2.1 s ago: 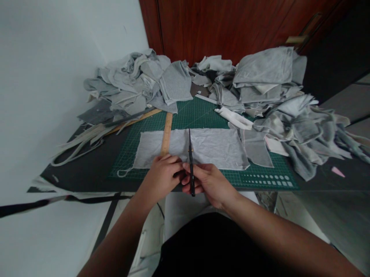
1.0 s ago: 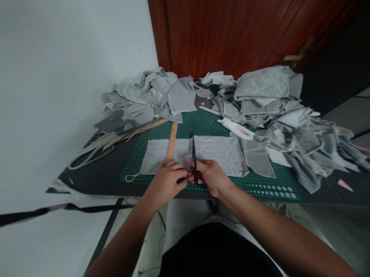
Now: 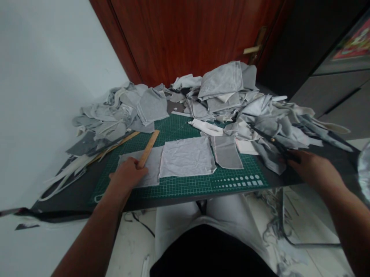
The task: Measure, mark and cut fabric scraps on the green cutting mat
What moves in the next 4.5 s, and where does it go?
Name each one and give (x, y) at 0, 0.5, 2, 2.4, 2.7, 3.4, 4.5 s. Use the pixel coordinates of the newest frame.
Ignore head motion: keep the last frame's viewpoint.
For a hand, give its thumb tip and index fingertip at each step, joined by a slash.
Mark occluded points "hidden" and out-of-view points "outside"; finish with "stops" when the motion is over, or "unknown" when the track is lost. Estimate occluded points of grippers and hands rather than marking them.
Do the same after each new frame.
wooden ruler: (144, 157) (144, 136) (144, 143) stops
light grey rectangular fabric piece: (187, 157) (187, 157) (188, 170) (188, 167) (188, 167) (190, 165) outside
left hand: (144, 168)/(137, 164) (136, 141)/(136, 136) (165, 168)/(166, 170) (167, 166)/(167, 161) (168, 166)/(167, 166) (173, 160)/(169, 153) (169, 180)/(167, 165)
right hand: (287, 158)/(289, 153) (278, 154)/(276, 149) (207, 158)/(206, 157) (203, 159)/(201, 153) (203, 158)/(204, 158) (206, 152)/(207, 149) (254, 18)/(249, 26)

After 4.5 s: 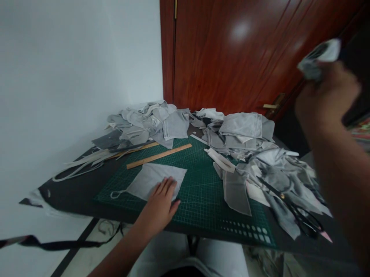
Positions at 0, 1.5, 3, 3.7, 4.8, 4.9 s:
light grey rectangular fabric piece: (319, 58) (251, 121) stops
light grey square fabric piece: (156, 182) (210, 151) (189, 208) (193, 220) (197, 243) (198, 247)
left hand: (177, 201)/(178, 185) (186, 150)/(187, 149) (169, 175)/(169, 177) (188, 185)/(191, 188) (196, 195)/(185, 198) (195, 192)/(184, 197)
right hand: (286, 95)/(279, 96) (243, 165)/(233, 161) (214, 234)/(207, 232) (186, 199)/(187, 183) (201, 199)/(199, 214) (200, 200)/(198, 216)

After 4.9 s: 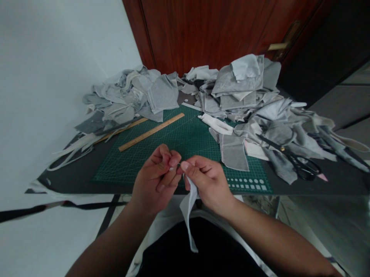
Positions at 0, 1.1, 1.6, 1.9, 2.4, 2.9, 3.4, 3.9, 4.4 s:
black tailor's scissors: (283, 149) (279, 148) (280, 149) (302, 146) (246, 160) (255, 110) (243, 112) (281, 109) (300, 119)
light grey square fabric piece: (188, 203) (163, 182) (176, 176) (181, 170) (185, 172) (217, 187) (201, 193) (207, 194) (200, 209)
left hand: (176, 156)/(166, 163) (165, 147)/(166, 149) (163, 139)/(164, 138) (165, 138)/(164, 137) (179, 141)/(178, 138) (202, 155)/(202, 152) (208, 156)/(205, 159) (213, 174)/(208, 169) (213, 179)/(211, 179)
right hand: (181, 163)/(183, 178) (287, 157)/(286, 150) (297, 164)/(291, 162) (316, 168)/(308, 164) (250, 197)/(245, 187) (204, 169)/(222, 152) (201, 175)/(220, 156) (222, 160)/(237, 151) (229, 169)/(245, 159)

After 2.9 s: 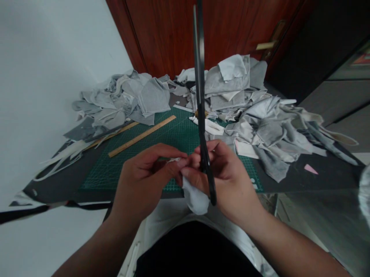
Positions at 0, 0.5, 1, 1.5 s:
black tailor's scissors: (202, 119) (195, 121) (230, 115) (247, 124)
light grey square fabric piece: (195, 194) (179, 201) (187, 200) (176, 218)
left hand: (183, 161)/(183, 158) (187, 162)/(187, 164) (196, 179)/(192, 174) (193, 185)/(192, 184)
right hand: (177, 177)/(202, 157) (176, 182)/(200, 161) (196, 166)/(216, 155) (204, 175)/(224, 163)

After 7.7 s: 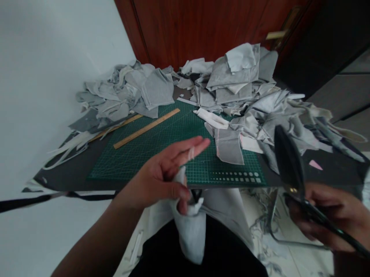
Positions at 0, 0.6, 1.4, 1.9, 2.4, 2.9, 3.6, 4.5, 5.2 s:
black tailor's scissors: (295, 191) (245, 145) stops
light grey square fabric piece: (190, 223) (174, 149) (282, 176) (267, 189) (259, 213) (230, 190) (188, 155) (186, 149) (185, 150)
left hand: (192, 194)/(199, 141) (190, 108)/(174, 61) (176, 124)/(173, 126) (184, 126)/(183, 126) (187, 133)/(182, 136) (224, 179)/(225, 165) (174, 132)/(170, 134) (173, 155)/(173, 149) (171, 168)/(177, 160)
right hand: (284, 211)/(301, 213) (263, 159)/(259, 155) (294, 171)/(285, 186) (283, 189)/(280, 202) (260, 205)/(265, 219) (231, 179)/(235, 190) (198, 130)/(198, 132) (199, 157)/(192, 153) (203, 163)/(197, 154)

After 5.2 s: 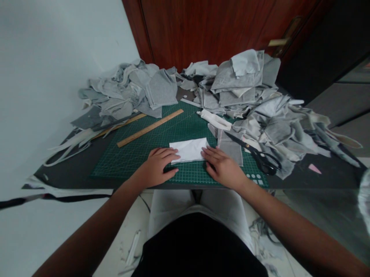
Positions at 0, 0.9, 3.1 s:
light grey square fabric piece: (189, 151) (185, 170) (211, 72)
left hand: (176, 169)/(181, 160) (173, 192)/(180, 184) (103, 102)/(97, 88)
right hand: (207, 165)/(201, 155) (191, 188)/(186, 183) (202, 49)/(206, 64)

